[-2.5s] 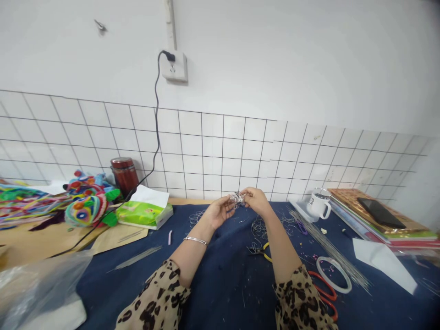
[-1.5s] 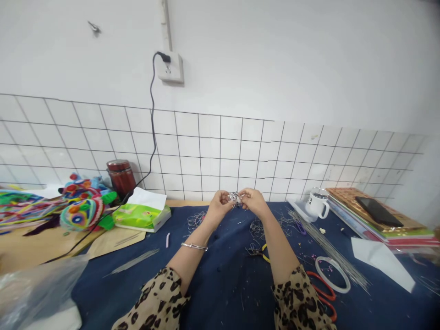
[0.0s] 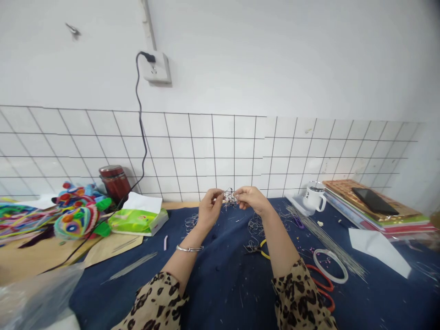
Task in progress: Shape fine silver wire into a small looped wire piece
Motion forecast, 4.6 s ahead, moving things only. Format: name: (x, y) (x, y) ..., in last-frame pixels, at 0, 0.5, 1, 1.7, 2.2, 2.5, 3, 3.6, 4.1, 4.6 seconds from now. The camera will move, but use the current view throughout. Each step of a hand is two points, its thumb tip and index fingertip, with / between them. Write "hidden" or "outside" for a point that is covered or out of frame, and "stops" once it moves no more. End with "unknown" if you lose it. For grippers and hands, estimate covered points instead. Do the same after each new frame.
small silver wire ball with dark beads: (229, 197) (228, 198) (226, 198) (227, 198) (228, 198) (228, 198) (227, 199) (212, 204) (180, 219) (176, 223)
left hand: (225, 197)/(224, 193) (222, 198)/(222, 197) (221, 196)/(221, 195) (222, 196)/(221, 195) (225, 201)/(224, 196) (223, 199)/(221, 196) (219, 198)/(220, 195) (211, 204)/(209, 202) (181, 208)/(185, 207) (175, 211)/(178, 212)
right hand: (236, 197)/(234, 196) (236, 198)/(234, 196) (233, 198)/(233, 196) (234, 196)/(234, 195) (235, 196)/(235, 195) (233, 197)/(234, 196) (234, 196)/(234, 195) (220, 204)/(220, 203) (205, 230)/(203, 230) (221, 219)/(218, 220)

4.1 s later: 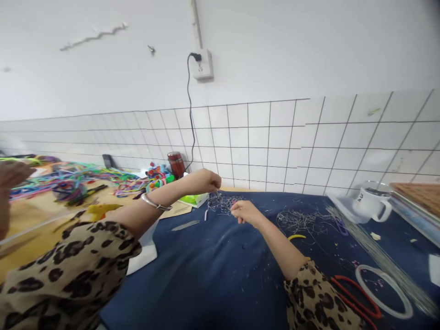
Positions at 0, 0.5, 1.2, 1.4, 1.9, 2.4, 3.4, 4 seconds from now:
small silver wire ball with dark beads: (214, 198) (212, 201) (209, 224) stops
larger looped silver wire piece: (228, 204) (228, 204) (228, 204) (234, 198) (250, 182) (264, 184) (253, 181) (253, 181)
left hand: (216, 189)/(219, 189) (212, 191)/(214, 192) (218, 201)/(226, 201) (232, 205)/(237, 201) (235, 187)/(235, 187) (236, 188)/(236, 185) (230, 188)/(230, 187) (236, 192)/(233, 190)
right hand: (234, 212)/(233, 212) (250, 206)/(247, 206) (248, 207)/(247, 207) (248, 207)/(246, 207) (253, 196)/(251, 198) (263, 183)/(253, 178) (252, 192)/(253, 190) (255, 190)/(256, 187)

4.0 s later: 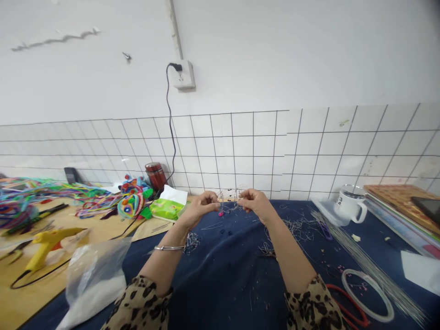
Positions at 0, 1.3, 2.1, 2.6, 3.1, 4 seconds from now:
larger looped silver wire piece: (229, 201) (228, 207) (226, 201) (226, 201) (228, 208) (230, 210)
left hand: (219, 205)/(217, 203) (228, 208)/(225, 209) (215, 202)/(210, 203) (212, 203)/(211, 202) (219, 209)/(220, 207) (225, 212)/(225, 211)
right hand: (239, 201)/(241, 198) (232, 211)/(232, 205) (239, 206)/(240, 200) (239, 210)/(239, 203) (235, 213)/(235, 207) (236, 216)/(237, 211)

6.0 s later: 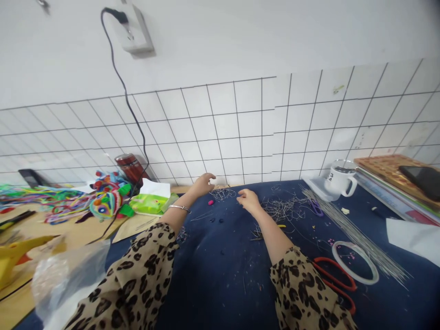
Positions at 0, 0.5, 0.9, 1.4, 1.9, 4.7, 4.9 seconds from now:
small silver wire ball with dark beads: (181, 236) (181, 236) (181, 236) (181, 236) (180, 236) (198, 199) (200, 197)
left hand: (214, 186)/(217, 179) (197, 205)/(201, 202) (176, 220)/(182, 216) (172, 226)/(179, 221) (170, 229)/(176, 224) (201, 205)/(201, 193) (203, 201)/(205, 191)
right hand: (238, 199)/(238, 194) (229, 209)/(229, 210) (222, 222)/(221, 222) (213, 223)/(211, 217) (213, 219)/(214, 219) (306, 250)/(300, 252) (306, 250)/(300, 252)

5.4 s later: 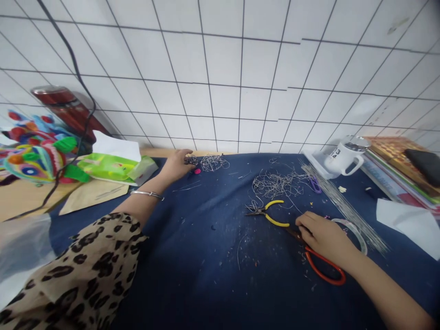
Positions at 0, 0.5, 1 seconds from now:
left hand: (194, 165)/(192, 152) (183, 173)/(185, 165) (187, 185)/(187, 186)

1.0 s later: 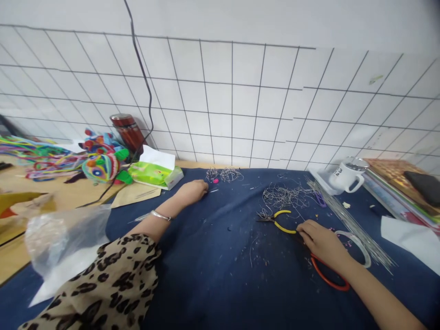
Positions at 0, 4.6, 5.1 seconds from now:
right hand: (305, 232)/(298, 233) (371, 215)/(370, 218) (402, 218)/(398, 220)

